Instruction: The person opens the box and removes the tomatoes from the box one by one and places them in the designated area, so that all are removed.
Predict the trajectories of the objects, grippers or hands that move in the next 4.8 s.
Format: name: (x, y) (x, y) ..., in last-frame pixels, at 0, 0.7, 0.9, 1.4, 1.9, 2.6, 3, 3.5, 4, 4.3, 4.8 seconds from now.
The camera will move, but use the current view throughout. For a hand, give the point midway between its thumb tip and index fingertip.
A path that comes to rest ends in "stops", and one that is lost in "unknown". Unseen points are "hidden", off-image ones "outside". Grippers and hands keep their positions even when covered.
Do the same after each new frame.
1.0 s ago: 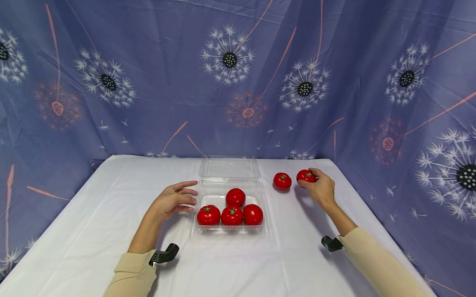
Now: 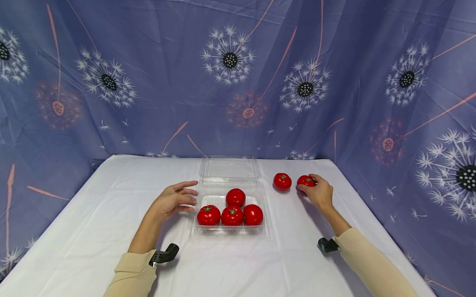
right hand: (308, 180) (307, 179) (305, 179) (304, 179) (304, 178) (305, 174) (300, 168) (280, 167) (256, 174) (243, 183) (233, 191)

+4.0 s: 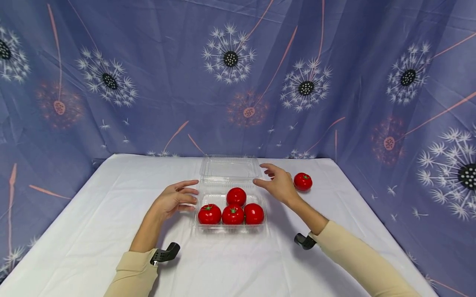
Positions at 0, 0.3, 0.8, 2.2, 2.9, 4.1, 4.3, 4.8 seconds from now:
red tomato: (236, 197) (236, 197) (236, 197) (236, 197) (237, 196) (246, 185) (249, 186) (253, 185)
right hand: (257, 173) (244, 182) (234, 190) (232, 195) (233, 194) (242, 182) (245, 182) (249, 185)

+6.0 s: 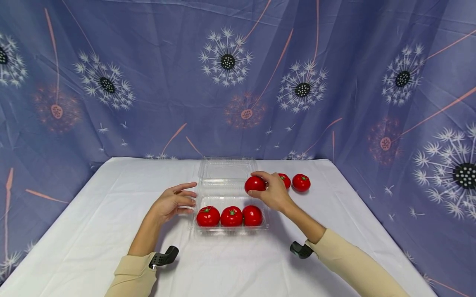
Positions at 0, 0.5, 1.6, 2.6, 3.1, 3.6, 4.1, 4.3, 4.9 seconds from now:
red tomato: (255, 186) (256, 185) (263, 185) (264, 186) (268, 186) (273, 187) (277, 189) (279, 191) (287, 194)
right hand: (251, 184) (252, 184) (258, 182) (261, 182) (267, 185) (270, 185) (274, 188) (277, 189) (285, 194)

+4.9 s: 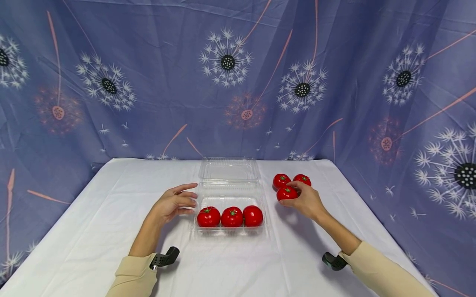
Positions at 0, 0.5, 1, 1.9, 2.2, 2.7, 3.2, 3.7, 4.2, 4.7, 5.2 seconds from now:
right hand: (285, 195) (287, 198) (286, 200) (286, 199) (286, 199) (285, 199) (286, 195) (278, 184) (256, 187) (237, 194) (214, 204)

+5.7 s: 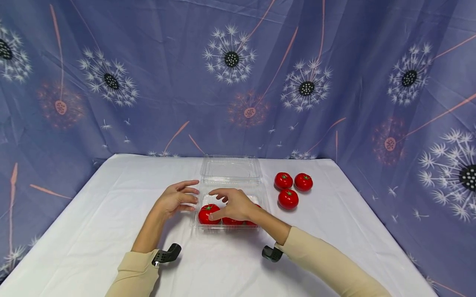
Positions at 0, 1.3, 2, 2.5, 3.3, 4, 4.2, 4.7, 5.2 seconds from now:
red tomato: (210, 214) (210, 214) (210, 213) (210, 210) (216, 199) (231, 193) (238, 191) (253, 189) (272, 189)
right hand: (207, 207) (205, 213) (204, 215) (204, 209) (211, 198) (227, 191) (234, 190) (250, 187) (270, 187)

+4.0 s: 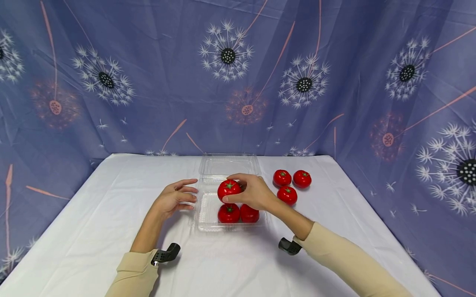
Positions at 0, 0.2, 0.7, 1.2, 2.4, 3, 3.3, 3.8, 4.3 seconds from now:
red tomato: (229, 191) (236, 190) (251, 187) (271, 187) (306, 184) (309, 193) stops
right hand: (225, 190) (232, 189) (248, 185) (269, 185) (306, 180) (310, 190) (308, 192) stops

